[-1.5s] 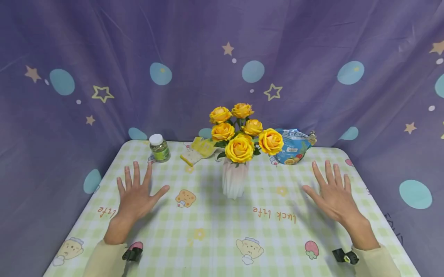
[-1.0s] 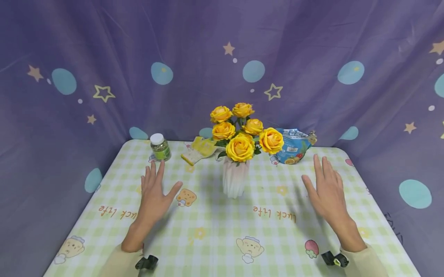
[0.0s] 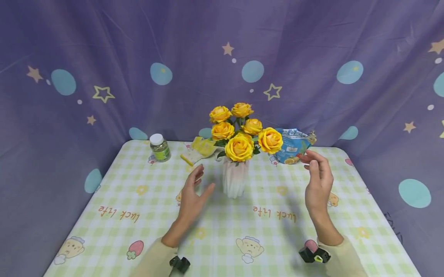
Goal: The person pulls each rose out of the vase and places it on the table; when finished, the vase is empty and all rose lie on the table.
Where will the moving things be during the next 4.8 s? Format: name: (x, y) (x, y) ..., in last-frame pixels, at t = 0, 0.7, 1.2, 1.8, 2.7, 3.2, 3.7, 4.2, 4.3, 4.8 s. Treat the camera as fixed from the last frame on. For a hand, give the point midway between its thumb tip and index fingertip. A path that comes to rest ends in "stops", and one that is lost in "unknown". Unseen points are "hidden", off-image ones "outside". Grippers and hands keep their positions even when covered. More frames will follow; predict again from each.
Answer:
yellow rose: (270, 141) (270, 141) (270, 141) (270, 141) (265, 141) (276, 135) (287, 128) (293, 125) (295, 125) (307, 120)
left hand: (203, 175) (219, 172) (226, 174) stops
right hand: (304, 155) (297, 146) (283, 149) (257, 151) (249, 150) (257, 147) (266, 148) (268, 137) (270, 137) (279, 132)

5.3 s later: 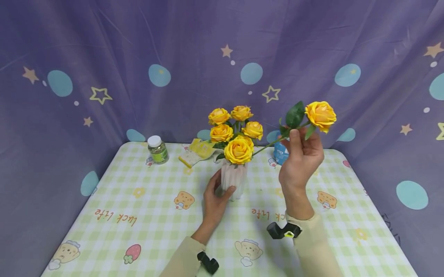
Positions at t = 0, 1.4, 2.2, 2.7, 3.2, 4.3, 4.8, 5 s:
yellow rose: (321, 115) (368, 105) (333, 112) (305, 127) (284, 140) (258, 162) (254, 168) (252, 171)
right hand: (289, 128) (327, 120) (306, 132) (287, 147) (273, 157) (253, 176) (248, 182) (247, 185)

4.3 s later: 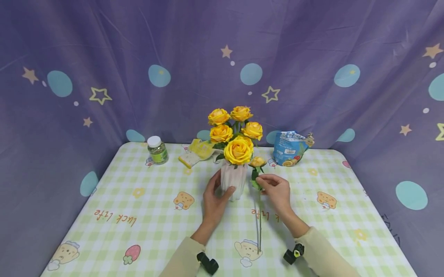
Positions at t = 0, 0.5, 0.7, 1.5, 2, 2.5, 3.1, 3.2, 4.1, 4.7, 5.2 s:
yellow rose: (257, 162) (254, 168) (252, 171) (251, 175) stops
right hand: (252, 177) (248, 182) (247, 185) (245, 189) (245, 190) (250, 185) (259, 173) (261, 171) (267, 161) (263, 151) (252, 149)

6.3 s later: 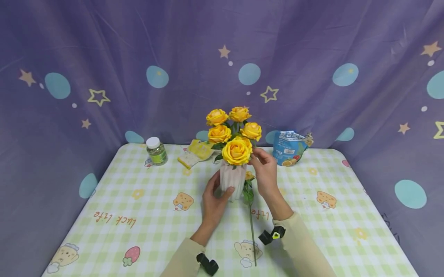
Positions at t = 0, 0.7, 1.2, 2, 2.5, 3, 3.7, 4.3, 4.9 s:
yellow rose: (252, 132) (255, 132) (260, 127) (267, 118) (276, 108) (283, 101) (293, 90) (314, 84) (338, 80)
right hand: (242, 153) (244, 151) (248, 145) (252, 138) (258, 128) (263, 121) (271, 111) (287, 104) (306, 99)

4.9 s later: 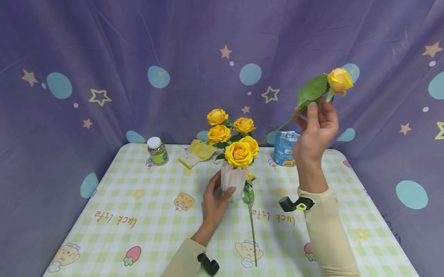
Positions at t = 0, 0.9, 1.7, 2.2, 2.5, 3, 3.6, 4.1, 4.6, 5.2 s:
yellow rose: (340, 81) (328, 90) (294, 117) (280, 139) (275, 148) (266, 165) (262, 174) stops
right hand: (307, 100) (305, 110) (284, 136) (274, 155) (271, 164) (262, 180) (258, 188) (257, 191) (259, 190) (268, 179)

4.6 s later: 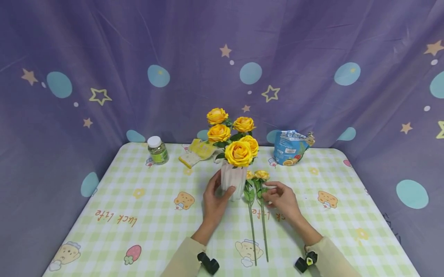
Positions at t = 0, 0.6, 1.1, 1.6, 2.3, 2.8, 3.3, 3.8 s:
right hand: (259, 189) (268, 179) (272, 169) (268, 164) (257, 148) (252, 141) (247, 138) (244, 141)

